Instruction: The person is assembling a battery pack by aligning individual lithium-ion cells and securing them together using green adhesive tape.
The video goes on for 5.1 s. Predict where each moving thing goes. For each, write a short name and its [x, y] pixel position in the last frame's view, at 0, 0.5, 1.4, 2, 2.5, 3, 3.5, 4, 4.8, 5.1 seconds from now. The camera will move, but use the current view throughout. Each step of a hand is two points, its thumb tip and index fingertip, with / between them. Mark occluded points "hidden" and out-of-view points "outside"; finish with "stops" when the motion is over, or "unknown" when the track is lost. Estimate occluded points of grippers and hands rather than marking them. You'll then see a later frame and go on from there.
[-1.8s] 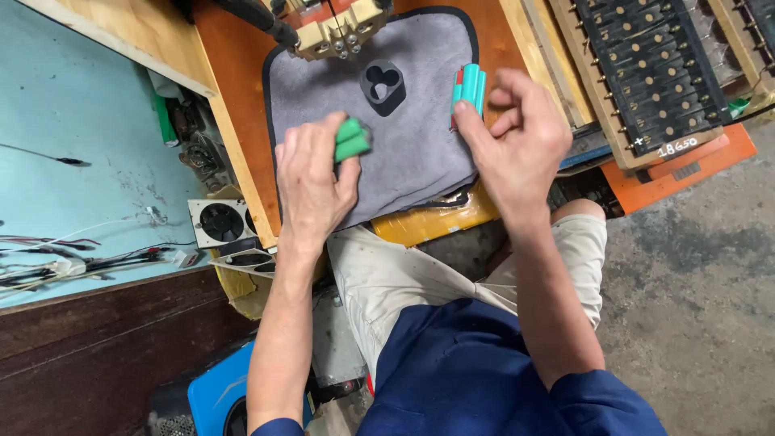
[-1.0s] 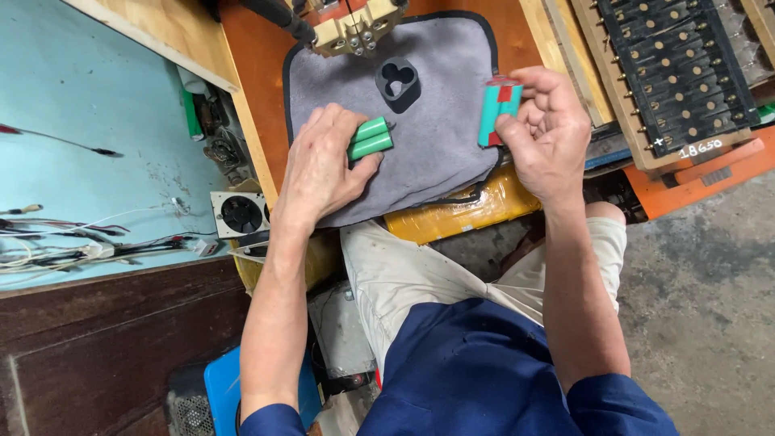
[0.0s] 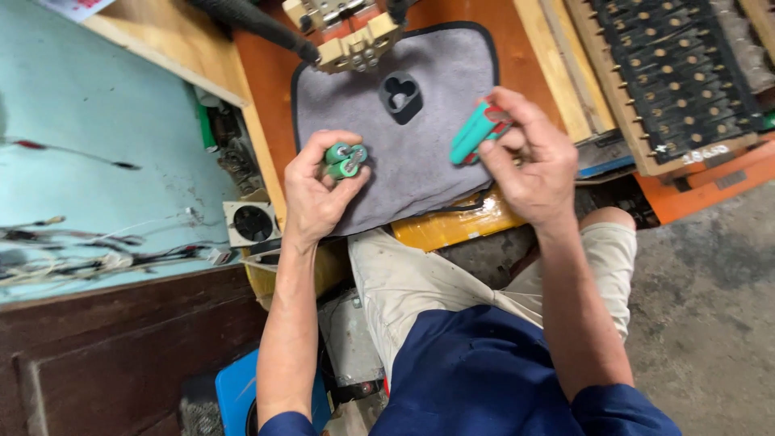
green three-cell battery pack: [344, 161] [345, 160] [336, 163] [342, 159] [365, 148] [359, 142] stops
teal three-cell battery pack: [480, 133] [459, 151] [452, 145] [447, 136] [464, 133] [464, 141] [478, 138] [463, 150] [464, 143] [459, 141]
left hand: [365, 169]/[356, 138] [367, 163]/[358, 140] [362, 167]/[351, 151] [366, 162]/[354, 136] [365, 166]/[361, 128] [373, 175]/[354, 121] [375, 163]/[347, 117] [453, 170]/[443, 137] [444, 145]/[443, 133] [442, 143]/[440, 128]
right hand: [487, 144]/[501, 95] [458, 160]/[486, 110] [455, 150]/[469, 109] [446, 147]/[456, 110] [466, 143]/[473, 102] [466, 150]/[472, 114] [491, 139]/[491, 90] [461, 155]/[461, 132] [465, 146]/[460, 124] [466, 145]/[459, 120]

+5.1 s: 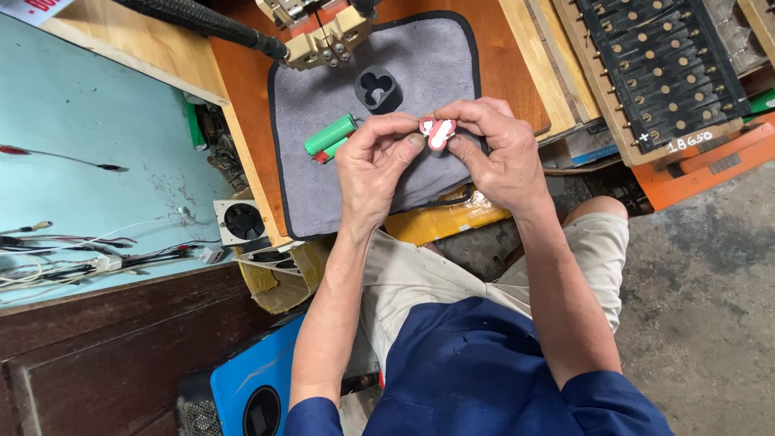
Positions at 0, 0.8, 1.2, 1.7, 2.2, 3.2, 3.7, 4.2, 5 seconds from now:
green three-cell battery pack: [332, 139] [332, 139] [332, 139] [332, 139] [332, 139] [333, 139] [335, 142] [378, 231] [391, 243]
small red insulating sticker: hidden hidden hidden [434, 158] [435, 161] [496, 172] [436, 212] [425, 222] [406, 243]
left hand: [419, 136]/[417, 120] [441, 153]/[421, 101] [432, 154]/[419, 97] [421, 145]/[411, 101] [425, 146]/[416, 99] [351, 148]/[326, 103] [351, 156]/[339, 122] [389, 254]/[387, 191] [415, 262]/[412, 224]
right hand: [443, 137]/[435, 113] [449, 131]/[448, 88] [450, 115]/[454, 75] [445, 153]/[452, 118] [439, 163]/[440, 142] [498, 166]/[527, 153] [441, 213]/[460, 202] [432, 216]/[453, 205] [408, 242]/[436, 244]

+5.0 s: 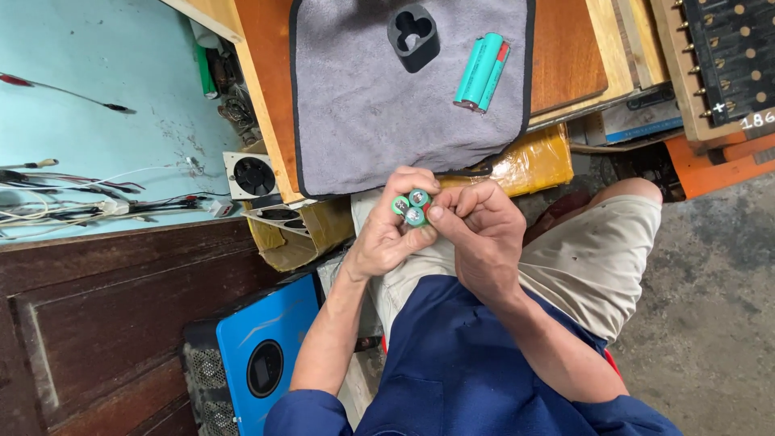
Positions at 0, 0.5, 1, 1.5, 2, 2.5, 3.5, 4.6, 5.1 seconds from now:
green three-cell battery pack: [411, 207] [413, 213] [411, 220] [414, 230] [409, 227] [409, 222] stops
small red insulating sticker: [427, 208] [425, 215] [422, 222] [415, 213] [413, 210] [411, 208] hidden [409, 215] [407, 218]
left hand: [436, 229]/[435, 188] [427, 238]/[435, 197] [424, 248]/[435, 206] [387, 211]/[428, 200] [389, 209]/[432, 206] [374, 199]/[421, 197] [381, 197]/[417, 195] stops
right hand: [429, 207]/[460, 212] [427, 213]/[459, 234] [424, 220]/[459, 236] [431, 215]/[430, 198] [421, 214]/[416, 205] [415, 233]/[411, 199] [422, 214]/[417, 218] [418, 205]/[419, 207] [417, 210]/[419, 211]

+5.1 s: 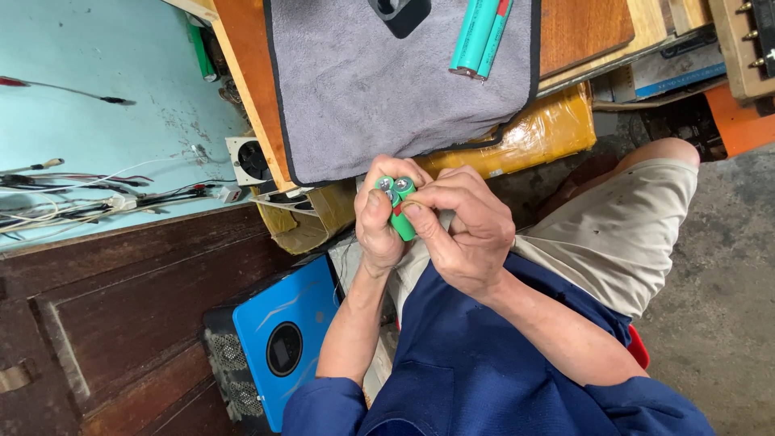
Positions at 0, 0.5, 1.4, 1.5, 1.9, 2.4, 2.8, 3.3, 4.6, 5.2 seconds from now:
green three-cell battery pack: [398, 206] [396, 207] [395, 209] [396, 208] [401, 204] [397, 211] [397, 211] [405, 209] [409, 192] [410, 188]
small red insulating sticker: [398, 208] [401, 207] hidden hidden hidden [402, 200] [406, 198] [411, 196] hidden hidden
left hand: [371, 188]/[417, 180] [374, 192]/[419, 183] [379, 197]/[423, 187] [382, 196]/[425, 189] [382, 178]/[428, 182] [379, 178]/[423, 189] [385, 177]/[426, 192] [392, 178]/[429, 191] [402, 201]/[405, 179] [401, 194]/[402, 174]
right hand: [409, 198]/[411, 199] [408, 198]/[410, 197] [405, 202]/[416, 194] [405, 199]/[415, 195] [415, 185]/[418, 179] [413, 202]/[406, 188] [412, 198]/[406, 187] [414, 194]/[421, 189] [429, 200]/[428, 177] [424, 195]/[422, 164]

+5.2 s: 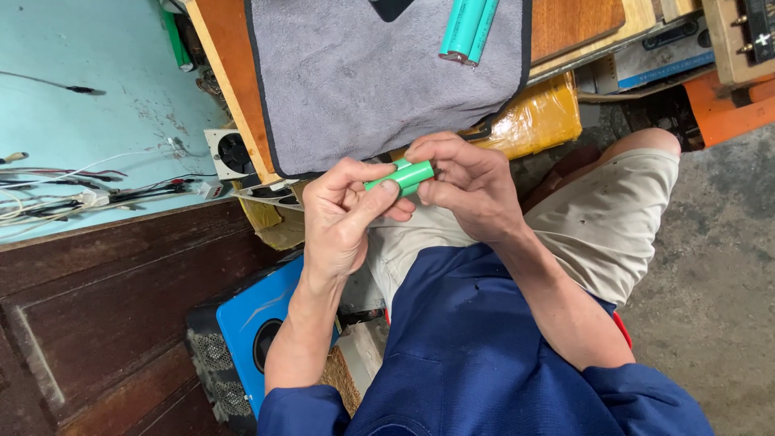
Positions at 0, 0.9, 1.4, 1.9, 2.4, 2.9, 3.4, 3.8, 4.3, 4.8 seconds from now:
green three-cell battery pack: [401, 180] [393, 176] [393, 173] [391, 172] [380, 160] [391, 145] [415, 153] [400, 170] [403, 175] [413, 194]
small red insulating sticker: hidden [406, 157] [406, 152] [404, 151] [395, 136] hidden hidden hidden hidden hidden
left hand: [393, 187]/[393, 167] [381, 188]/[383, 170] [379, 186]/[382, 169] [378, 184]/[382, 167] [371, 173]/[371, 150] [395, 170]/[363, 128] [413, 185]/[388, 128] [399, 204]/[381, 155] [411, 201]/[381, 145] [421, 216]/[397, 162]
right hand: [415, 188]/[413, 156] [407, 187]/[417, 152] [411, 181]/[421, 153] [413, 177]/[416, 165] [402, 166]/[407, 137] [409, 169]/[412, 97] [434, 158]/[427, 122] [418, 192]/[413, 161] [411, 193]/[415, 140] [422, 205]/[415, 158]

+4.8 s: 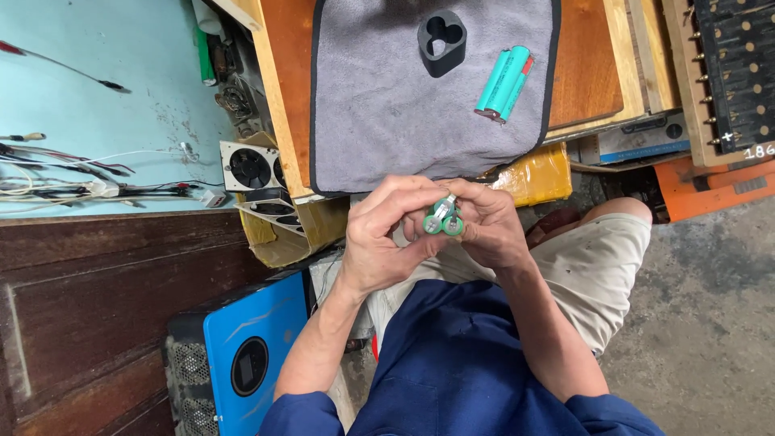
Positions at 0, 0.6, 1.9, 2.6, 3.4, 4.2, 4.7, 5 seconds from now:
green three-cell battery pack: [443, 218] [432, 191] [397, 114] [401, 117] [403, 111] [367, 113] [354, 119] [356, 121]
teal three-cell battery pack: [504, 84] [504, 84] [500, 105] [498, 112] [505, 104] [513, 99] stops
left hand: [458, 235]/[445, 186] [432, 205]/[426, 164] [379, 116]/[380, 89] [386, 121]/[382, 95] [406, 135]/[385, 89] [336, 123]/[355, 92] [325, 122]/[353, 85] [329, 126]/[353, 88]
right hand: [443, 232]/[441, 189] [432, 214]/[441, 173] [489, 125]/[555, 80] [492, 127]/[545, 110] [484, 128]/[570, 79] [485, 131]/[588, 64] stops

